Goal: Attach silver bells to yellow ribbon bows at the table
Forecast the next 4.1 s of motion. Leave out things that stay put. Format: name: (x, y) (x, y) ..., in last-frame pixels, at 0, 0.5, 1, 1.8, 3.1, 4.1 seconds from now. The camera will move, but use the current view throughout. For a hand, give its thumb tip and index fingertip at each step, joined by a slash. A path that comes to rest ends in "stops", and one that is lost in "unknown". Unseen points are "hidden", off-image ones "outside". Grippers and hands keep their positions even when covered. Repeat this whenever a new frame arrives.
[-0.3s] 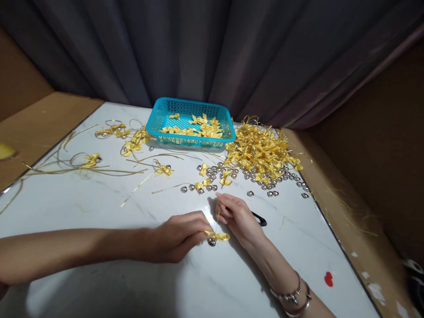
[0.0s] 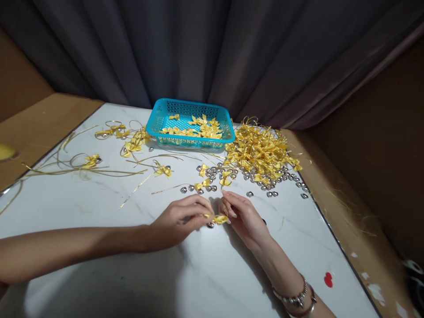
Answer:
yellow ribbon bow with silver bell: (217, 220) (212, 207) (214, 219) (210, 210) (210, 208) (216, 228)
left hand: (209, 217)/(213, 225) (207, 204)/(205, 208) (210, 215)/(207, 226) (206, 206)/(203, 216) (204, 210)/(205, 217) (213, 221)/(208, 232)
right hand: (223, 190)/(234, 212) (230, 187)/(239, 208) (237, 181)/(246, 202) (213, 219)/(213, 216) (210, 215)/(210, 231) (219, 222)/(213, 235)

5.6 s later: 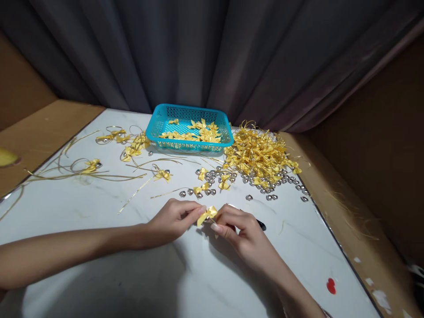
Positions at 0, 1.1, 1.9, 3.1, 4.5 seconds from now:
yellow ribbon bow with silver bell: (207, 216) (201, 232) stops
thin gold string: hidden hidden (201, 165) (193, 189) (198, 218)
left hand: (204, 210)/(198, 225) (199, 209)/(205, 206) (190, 194)/(199, 193) (189, 178)/(190, 182) (198, 200)/(199, 216)
right hand: (213, 223)/(217, 241) (195, 161)/(197, 159) (198, 163)/(200, 162) (207, 193)/(199, 190) (203, 225)/(201, 226)

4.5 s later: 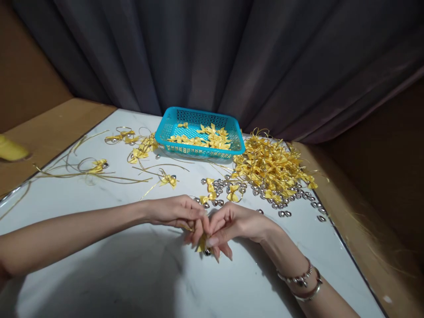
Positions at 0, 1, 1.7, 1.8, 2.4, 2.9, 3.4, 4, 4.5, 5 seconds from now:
thin gold string: (206, 235) (209, 241) (205, 240) (205, 239) (209, 229) (210, 227) (210, 219) (208, 252) stops
left hand: (206, 214)/(207, 233) (206, 245)/(205, 248) (205, 243)/(200, 244) (205, 243)/(200, 245) (209, 227)/(205, 237) (214, 231)/(205, 240) (206, 216)/(204, 226) (206, 259)/(201, 269) (205, 256)/(201, 265) (206, 252)/(202, 264)
right hand: (211, 245)/(209, 245) (215, 249)/(210, 247) (209, 245)/(207, 245) (207, 243)/(207, 244) (208, 229)/(211, 234) (213, 221)/(212, 233) (217, 220)/(206, 221) (204, 249)/(211, 270) (206, 251)/(206, 259) (212, 245)/(205, 257)

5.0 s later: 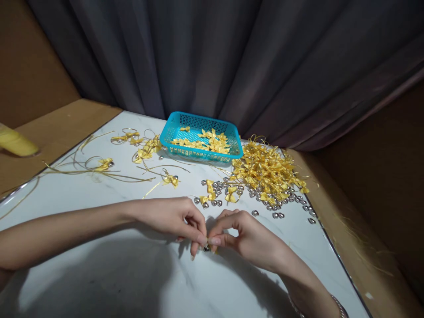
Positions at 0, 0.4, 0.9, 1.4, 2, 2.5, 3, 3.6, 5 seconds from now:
yellow ribbon bow with silver bell: (206, 247) (206, 247) (211, 238) (217, 241) (219, 233) (222, 230) (220, 233) (219, 231) (217, 235)
thin gold string: (208, 242) (214, 233) (227, 262) (218, 246) (223, 238) hidden hidden hidden (219, 242)
left hand: (207, 244)/(203, 254) (208, 232)/(210, 227) (207, 244)/(202, 243) (210, 247)/(204, 254) (220, 242)/(208, 244) (223, 233)/(211, 247) (219, 241)/(214, 249) (219, 234)/(214, 245) (216, 236)/(213, 247)
right hand: (212, 239)/(205, 250) (220, 232)/(210, 241) (231, 260)/(229, 274) (229, 248)/(212, 257) (233, 236)/(224, 250) (238, 244)/(221, 250) (240, 249)/(225, 252) (239, 249)/(224, 249) (237, 240)/(226, 243)

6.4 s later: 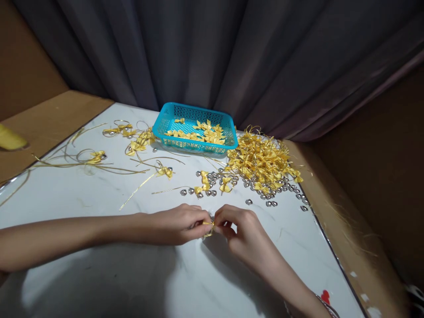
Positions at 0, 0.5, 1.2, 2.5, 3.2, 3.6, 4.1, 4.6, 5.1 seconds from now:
yellow ribbon bow with silver bell: (210, 223) (211, 211) (210, 205) (207, 205) (212, 209) (212, 212) (214, 220) (215, 225) (213, 217)
thin gold string: (210, 231) (208, 221) (208, 216) (215, 198) (223, 206) (221, 213) (222, 221) (218, 231) (216, 223)
left hand: (210, 227)/(202, 238) (207, 210)/(202, 220) (206, 206)/(202, 217) (204, 208)/(197, 217) (208, 212)/(202, 223) (204, 219)/(203, 226) (201, 228)/(194, 237) (200, 231)/(193, 240) (208, 218)/(205, 231)
right hand: (232, 234)/(218, 237) (217, 219)/(212, 224) (212, 217)/(205, 222) (229, 194)/(230, 193) (235, 198)/(229, 205) (243, 219)/(221, 219) (232, 216)/(228, 209) (228, 220)/(224, 211) (230, 227)/(223, 207)

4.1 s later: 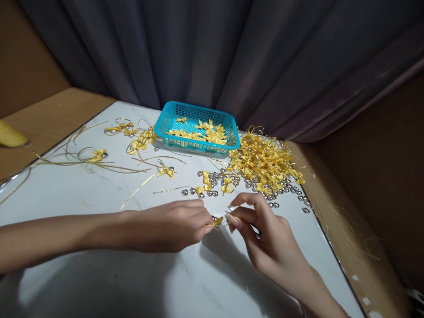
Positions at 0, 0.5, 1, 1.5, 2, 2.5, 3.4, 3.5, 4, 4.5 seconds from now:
yellow ribbon bow with silver bell: (216, 222) (217, 227) (216, 218) (218, 207) (211, 195) (214, 207) (213, 203) (214, 202) (213, 202) (215, 207)
thin gold string: (225, 223) (220, 233) (219, 224) hidden hidden hidden (223, 213) (225, 216) (221, 212) (227, 209)
left hand: (203, 229)/(196, 238) (201, 232)/(194, 241) (210, 219)/(207, 233) (212, 204)/(210, 219) (207, 195)/(206, 206) (212, 203)/(208, 218) (212, 200)/(208, 213) (212, 200)/(207, 212) (211, 199)/(207, 211) (211, 203)/(207, 220)
right hand: (235, 218)/(231, 211) (230, 222)/(227, 213) (232, 229)/(226, 209) (218, 219)/(222, 224) (217, 226)/(221, 217) (226, 211)/(221, 205) (229, 223)/(228, 229) (231, 224)/(226, 225) (226, 218)/(221, 227) (235, 209)/(235, 225)

